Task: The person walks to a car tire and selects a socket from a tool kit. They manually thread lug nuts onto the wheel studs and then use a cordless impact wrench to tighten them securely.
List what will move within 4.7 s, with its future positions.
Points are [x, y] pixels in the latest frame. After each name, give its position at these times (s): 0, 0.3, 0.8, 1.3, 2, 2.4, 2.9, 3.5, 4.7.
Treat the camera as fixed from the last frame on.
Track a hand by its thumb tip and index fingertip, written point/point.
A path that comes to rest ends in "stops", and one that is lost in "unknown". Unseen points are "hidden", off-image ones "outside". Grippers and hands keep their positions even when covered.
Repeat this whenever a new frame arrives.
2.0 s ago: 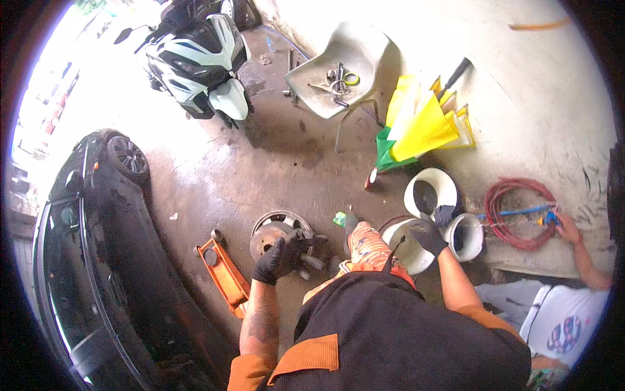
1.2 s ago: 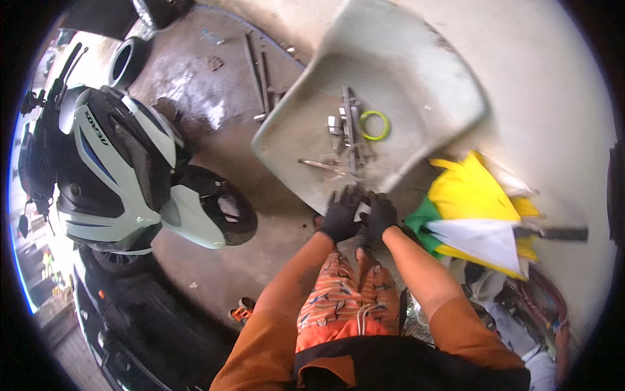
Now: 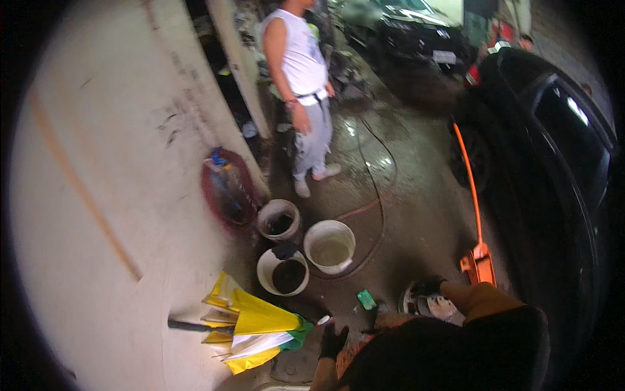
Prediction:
black deep socket: hidden hidden hidden [403, 134] [417, 88] [420, 78] [442, 71] [467, 68] hidden
left hand: [347, 329]/[334, 323] [418, 278]/[413, 268] [399, 195]/[402, 202] [406, 116]/[408, 122] [424, 80]/[423, 82] [428, 71]/[428, 73] [447, 66]/[447, 68] [472, 63]/[472, 65] [483, 61]/[485, 62]
right hand: [415, 296]/[417, 291] [422, 269]/[420, 269] [428, 182]/[427, 180] [448, 134]/[449, 138] [428, 70]/[428, 71] [444, 66]/[444, 68] [463, 57]/[463, 60] [491, 100]/[491, 104] [501, 80]/[500, 81]

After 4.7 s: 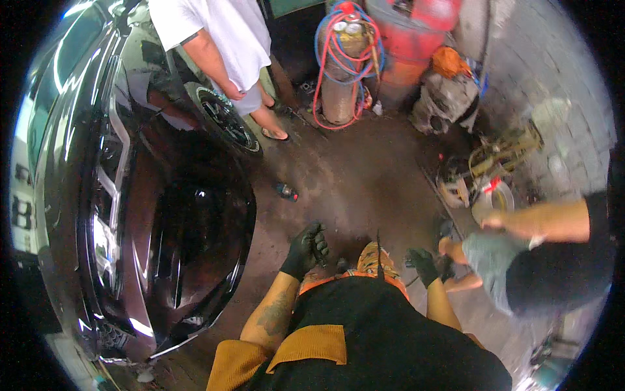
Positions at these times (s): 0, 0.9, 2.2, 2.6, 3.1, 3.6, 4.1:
black deep socket: hidden hidden [219, 62] [210, 54] [200, 51] hidden hidden
left hand: [314, 226]/[323, 226] [261, 142]/[263, 141] [218, 60]/[220, 60] [211, 52]/[211, 54] [197, 51]/[198, 51] [204, 41]/[207, 40] [234, 55]/[234, 58]
right hand: [411, 253]/[407, 251] [283, 144]/[273, 149] [239, 28]/[242, 26] [255, 27]/[263, 26] [242, 10]/[248, 10] [203, 23]/[196, 29] [222, 63]/[216, 71]

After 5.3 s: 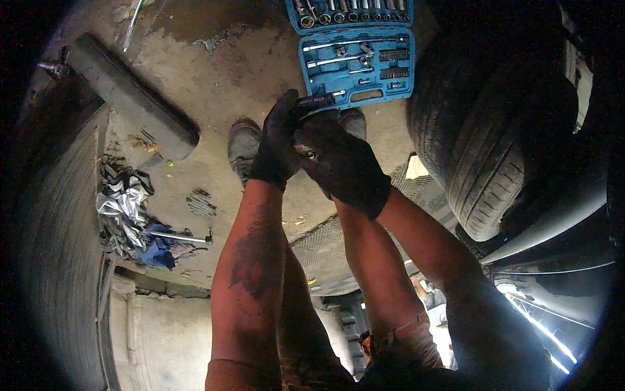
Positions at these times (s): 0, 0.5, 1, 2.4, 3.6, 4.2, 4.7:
black deep socket: [314, 102] [270, 155] [282, 153] [245, 239] hidden hidden hidden
bunch of chrome lug nuts and bits: [365, 53] [365, 58] [346, 52] hidden hidden hidden hidden
left hand: [290, 93]/[324, 100] [261, 130]/[269, 136] [269, 129]/[290, 138] [237, 230]/[252, 221] unknown
right hand: [304, 165]/[301, 135] [362, 65]/[366, 44] [351, 63]/[351, 47] [353, 46]/[358, 40] unknown

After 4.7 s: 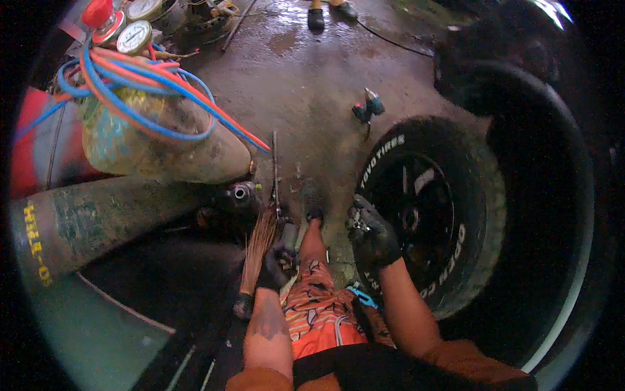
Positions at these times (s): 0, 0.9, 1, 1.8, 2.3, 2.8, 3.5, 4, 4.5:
black deep socket: [285, 262] hidden hidden hidden [329, 189] [318, 200] [330, 217] [349, 221] [346, 219]
bunch of chrome lug nuts and bits: [356, 223] hidden hidden hidden hidden [323, 217] [323, 216] [339, 209] [339, 209]
left hand: [279, 242]/[285, 248] [336, 34]/[346, 43] [352, 16]/[359, 22] [395, 94]/[376, 88] [326, 189]/[330, 185] [317, 198]/[320, 202] [327, 211]/[329, 210] [347, 222]/[345, 219] [339, 218]/[338, 218]
right hand: [367, 213]/[357, 202] [377, 117]/[374, 124] [384, 146]/[387, 145] [273, 145]/[269, 148] [315, 201]/[315, 202] [322, 210]/[324, 212] [321, 211]/[322, 218] [340, 220]/[348, 227] [340, 221]/[346, 223]

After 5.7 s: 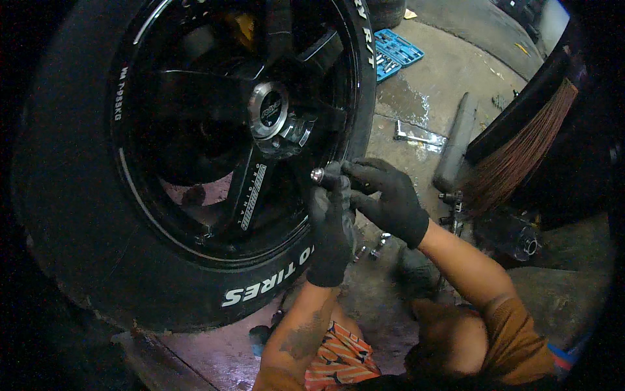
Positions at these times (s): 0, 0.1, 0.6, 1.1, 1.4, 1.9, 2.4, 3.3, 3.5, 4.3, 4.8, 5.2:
black deep socket: [333, 177] [327, 171] [314, 140] [298, 145] [289, 147] [289, 144] [291, 147] [290, 145] [306, 140] [375, 227] stops
chrome lug nut: [317, 175] [312, 167] [296, 130] [280, 139] hidden hidden hidden hidden [279, 142] stops
chrome lug nut: [386, 237] [386, 237] [386, 237] [386, 237] [386, 237] [386, 237] [386, 237] [386, 237] [386, 237] [384, 233] [315, 116] [294, 111]
left hand: [341, 181]/[343, 168] [336, 173]/[332, 156] [344, 194]/[340, 174] [340, 198]/[336, 171] [341, 191]/[337, 167] [342, 190]/[343, 166] [341, 189]/[339, 165] [340, 188]/[333, 162] [336, 186]/[329, 160] [339, 188]/[325, 159] [341, 189]/[334, 160] [340, 191]/[335, 172]
right hand: [351, 200]/[349, 166] [348, 188]/[344, 162] [326, 157]/[326, 143] [309, 157]/[311, 146] [303, 160]/[304, 148] [302, 142]/[305, 137] [304, 159]/[309, 153] [296, 149]/[305, 146] [318, 143]/[325, 141] [387, 238]/[383, 233] [310, 120]/[313, 106] [288, 117]/[294, 107]

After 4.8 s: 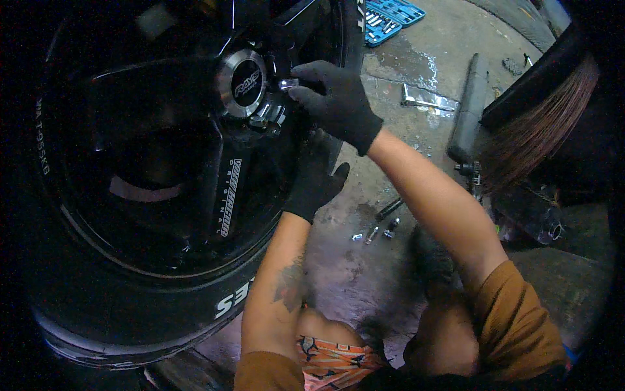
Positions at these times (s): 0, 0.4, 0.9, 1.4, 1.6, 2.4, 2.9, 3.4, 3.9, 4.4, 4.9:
black deep socket: [389, 209] [389, 209] [389, 209] [389, 209] [389, 209] [389, 209] [385, 201] [295, 94] [280, 89] [282, 84] [279, 83]
chrome lug nut: [288, 84] [266, 82] [270, 83] [269, 83] [270, 83] [271, 86] [271, 86] [271, 86] hidden hidden hidden
left hand: [343, 165]/[332, 133] [341, 168]/[335, 147] [335, 165]/[331, 148] [344, 168]/[335, 145] [341, 171]/[335, 149] [338, 163]/[326, 135] [342, 163]/[328, 131] [343, 160]/[333, 129] stops
right hand: [293, 91]/[296, 74] [267, 91]/[274, 78] [275, 94]/[283, 88] [271, 89]/[281, 90] [271, 86]/[282, 88] [310, 89]/[316, 89] [396, 203]/[395, 196] [315, 106]/[321, 94] [302, 95]/[310, 89] [293, 91]/[307, 87] [301, 88]/[300, 82]

